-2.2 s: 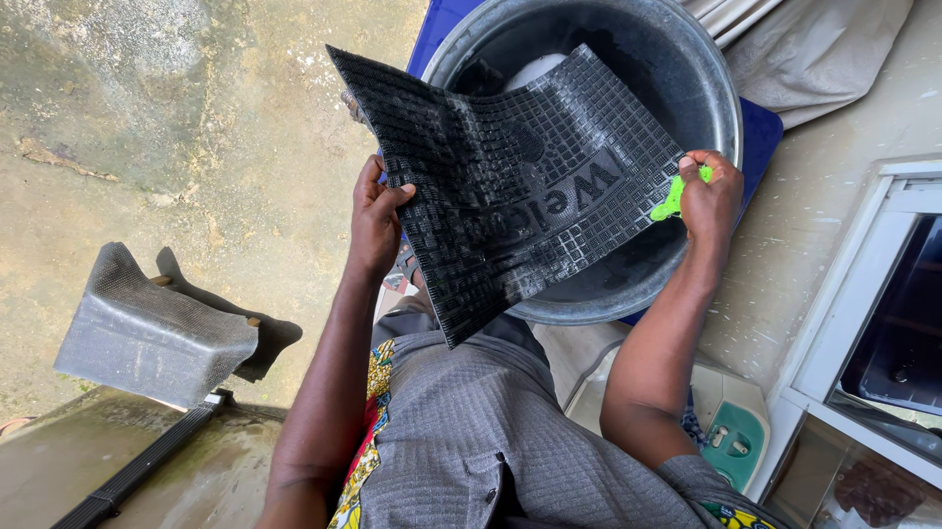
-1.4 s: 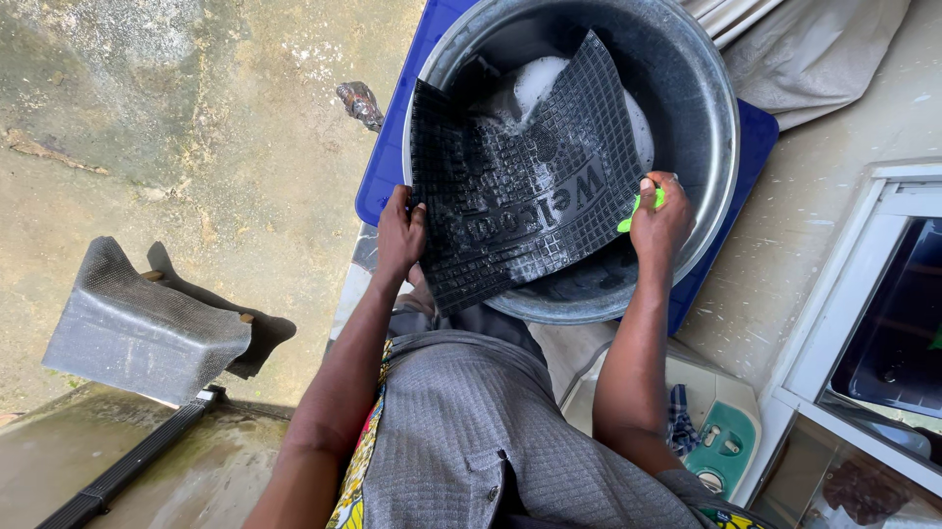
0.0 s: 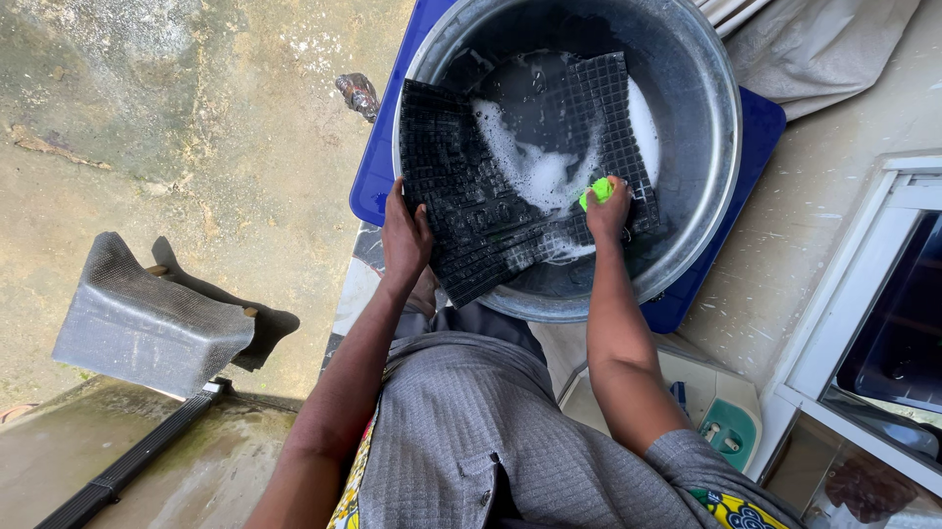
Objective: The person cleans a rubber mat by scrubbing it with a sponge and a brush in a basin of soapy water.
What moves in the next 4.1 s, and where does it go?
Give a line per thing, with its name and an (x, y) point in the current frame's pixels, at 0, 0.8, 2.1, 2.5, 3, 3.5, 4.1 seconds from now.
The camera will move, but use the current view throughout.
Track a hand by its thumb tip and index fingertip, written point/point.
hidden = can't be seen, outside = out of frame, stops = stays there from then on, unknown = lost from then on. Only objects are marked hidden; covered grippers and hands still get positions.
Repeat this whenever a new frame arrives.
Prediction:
black rubber welcome mat: (515, 176) (512, 162) (477, 147) (470, 137) (464, 141) stops
bright green net sponge: (596, 193) (536, 206) (429, 213) (432, 203) (421, 212) (428, 203) hidden
left hand: (420, 204)/(395, 176) (422, 210)/(409, 172) (422, 207)/(433, 185) (414, 208)/(421, 189) (409, 204)/(418, 187) (411, 209)/(423, 175) (409, 210)/(424, 184)
right hand: (590, 192)/(609, 178) (527, 218)/(523, 207) (432, 198)/(430, 211) (428, 203)/(444, 193) (419, 220)/(427, 212) (436, 196)/(437, 190) (426, 197)/(431, 220)

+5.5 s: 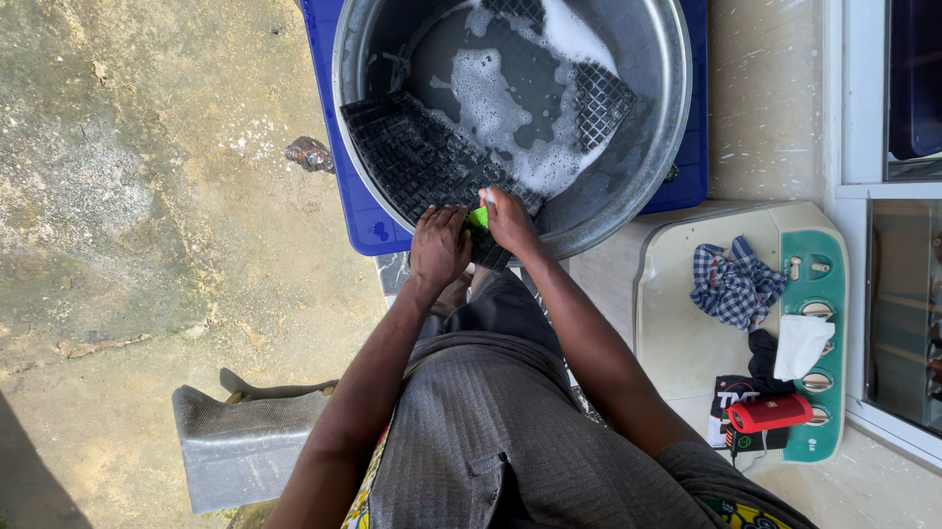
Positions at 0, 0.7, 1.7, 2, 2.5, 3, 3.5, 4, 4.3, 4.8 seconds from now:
black rubber welcome mat: (474, 143) (471, 124) (486, 113) (491, 110) (500, 111) (511, 109) (529, 80) (529, 66) (543, 68) (558, 77)
bright green net sponge: (478, 217) (491, 193) (578, 78) (591, 90) (602, 99) (621, 106) (623, 135) (621, 135) (667, 121) (667, 121)
black scrub brush with white bristles: hidden hidden hidden hidden hidden hidden (544, 152) (583, 156) (608, 159) (653, 164)
left hand: (467, 232)/(465, 206) (455, 212)/(447, 196) (456, 198)/(449, 177) (461, 194)/(453, 173) (472, 204)/(467, 177) (497, 229)/(507, 208) (532, 119)/(521, 115) (571, 101)/(557, 91) (583, 120)/(570, 108) (586, 142)/(576, 133)
right hand: (480, 191)/(483, 200) (483, 185)/(491, 188) (581, 113)/(580, 66) (560, 128)/(552, 108) (553, 141)/(552, 148) (583, 162)/(587, 170) (577, 205)/(579, 203) (519, 164)/(518, 139) (535, 184)/(530, 148) (663, 186)/(637, 161)

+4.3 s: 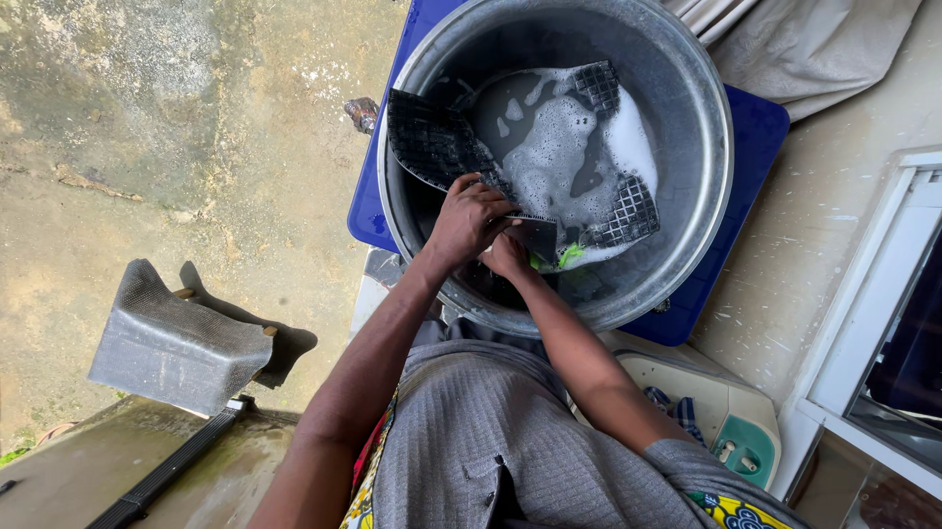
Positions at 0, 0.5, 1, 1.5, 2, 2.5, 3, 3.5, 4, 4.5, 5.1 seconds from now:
black rubber welcome mat: (508, 162) (521, 175) (521, 191) (515, 198) (513, 191) (513, 193) (513, 193) (512, 194) (512, 194) (513, 187) (507, 187)
black scrub brush with white bristles: (521, 272) (554, 298) (575, 233) (463, 232) (510, 236) (475, 249) (517, 236) (466, 248) (513, 233) (502, 241) (499, 236)
left hand: (519, 225)/(515, 208) (517, 244)/(515, 231) (494, 284)/(497, 271) (457, 240)/(436, 205) (463, 233)/(447, 189) (466, 239)/(445, 190) (467, 242)/(451, 193) (468, 243)/(453, 194) (470, 243)/(453, 194) (464, 207)/(448, 212) (450, 201)/(443, 216)
right hand: (471, 251)/(484, 216) (571, 314)/(562, 280) (572, 234)/(581, 215) (473, 235)/(476, 199) (520, 236)/(521, 205) (490, 247)/(498, 212) (523, 237)/(529, 208) (485, 253)/(489, 217) (521, 237)/(527, 208) (513, 242)/(530, 209) (507, 237)/(524, 203)

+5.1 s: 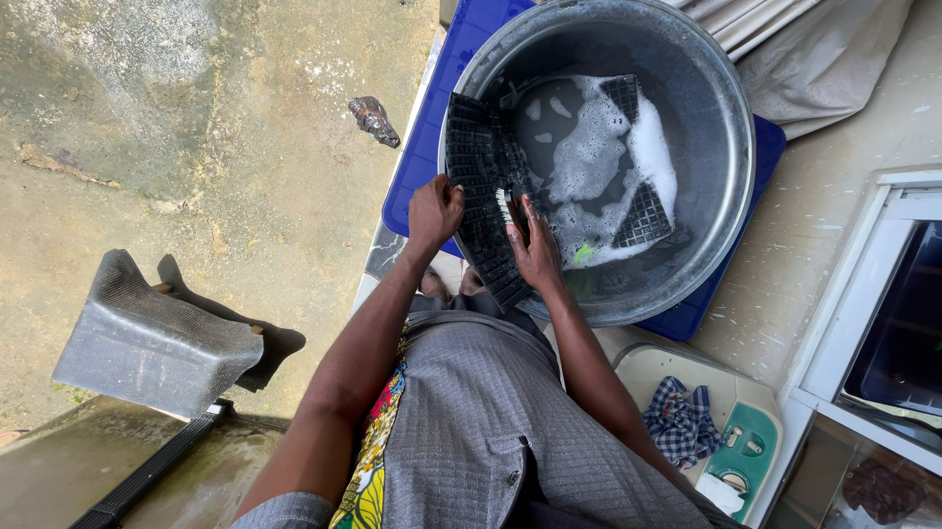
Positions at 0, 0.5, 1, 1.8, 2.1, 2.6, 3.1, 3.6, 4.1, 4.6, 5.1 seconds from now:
black rubber welcome mat: (512, 176) (497, 173) (493, 175) (488, 172) (492, 174) (490, 183) (494, 173) (491, 186) (497, 189) (496, 188) (496, 176)
black scrub brush with white bristles: (512, 215) (480, 208) (456, 202) (487, 199) (448, 199) (520, 200) (448, 192) (505, 192) (590, 200) (550, 199) (446, 185)
left hand: (456, 187)/(447, 202) (430, 182)/(421, 193) (430, 184)/(425, 188) (434, 188)/(426, 188) (431, 190)/(427, 185) (437, 190)/(429, 190) (436, 193)/(430, 191) (440, 192)/(431, 191) (442, 190)/(433, 190) (442, 191)/(433, 191) (435, 193)/(430, 167)
right hand: (509, 226)/(526, 195) (489, 226)/(487, 179) (453, 219)/(460, 179) (482, 207)/(496, 172) (448, 216)/(453, 177) (513, 208)/(527, 181) (446, 211)/(446, 173) (499, 197)/(508, 168) (572, 212)/(615, 186) (544, 210)/(560, 192) (443, 203)/(445, 164)

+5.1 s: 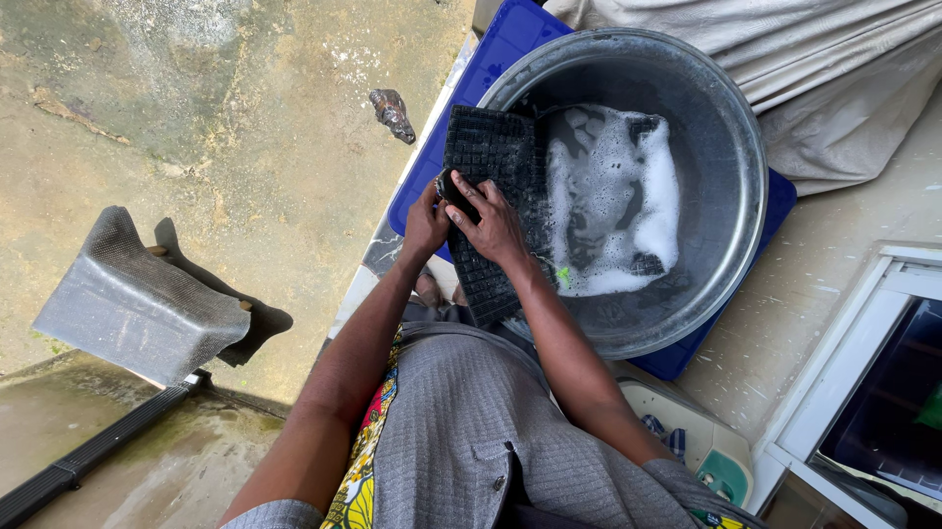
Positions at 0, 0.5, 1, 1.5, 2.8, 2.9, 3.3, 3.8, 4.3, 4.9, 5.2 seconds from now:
black rubber welcome mat: (506, 191) (505, 189) (496, 201) (498, 194) (484, 206) (484, 206) (491, 201) stops
black scrub brush with white bristles: (456, 194) (472, 197) (513, 212) (469, 206) (512, 218) (519, 217) (456, 218) (471, 219) (504, 218) (460, 228) (463, 227)
right hand: (451, 211)/(458, 173) (466, 209)/(476, 174) (507, 215)/(522, 192) (459, 218)/(471, 183) (505, 221)/(521, 199) (510, 220)/(528, 199) (454, 236)/(463, 199) (466, 232)/(476, 199) (498, 224)/(511, 197) (454, 245)/(463, 209) (457, 244)/(465, 208)

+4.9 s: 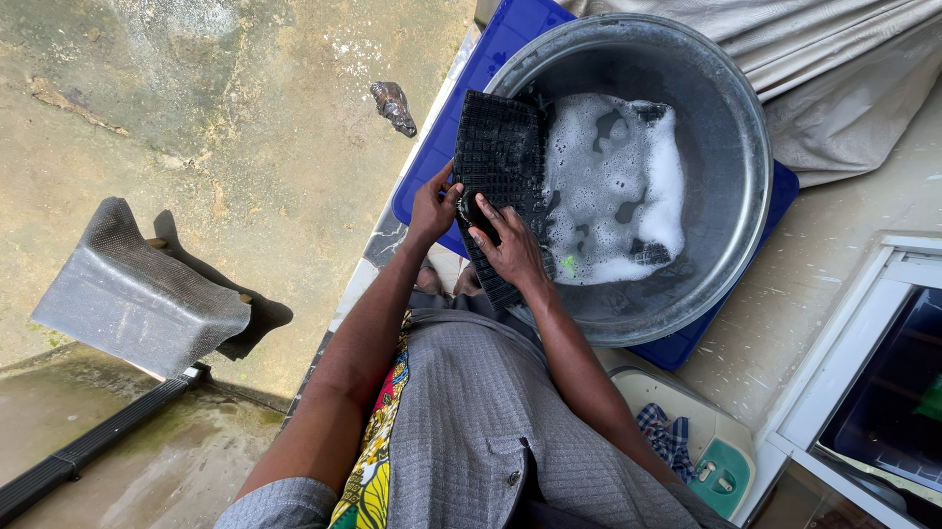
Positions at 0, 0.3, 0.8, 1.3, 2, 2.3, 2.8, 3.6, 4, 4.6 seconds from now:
black scrub brush with white bristles: (477, 215) (479, 214) (497, 216) (491, 224) (508, 229) (510, 236) (500, 222) (496, 226) (539, 230) (588, 226)
left hand: (461, 187)/(453, 156) (458, 187)/(451, 156) (460, 188)/(452, 157) (472, 198)/(482, 176) (480, 198)/(478, 160) stops
right hand: (471, 232)/(480, 196) (474, 231)/(481, 195) (493, 227)/(503, 195) (487, 238)/(497, 203) (505, 241)/(513, 208) (505, 250)/(512, 218) (498, 238)/(507, 205) (495, 241)/(501, 209) (536, 235)/(546, 212) (574, 242)/(614, 218)

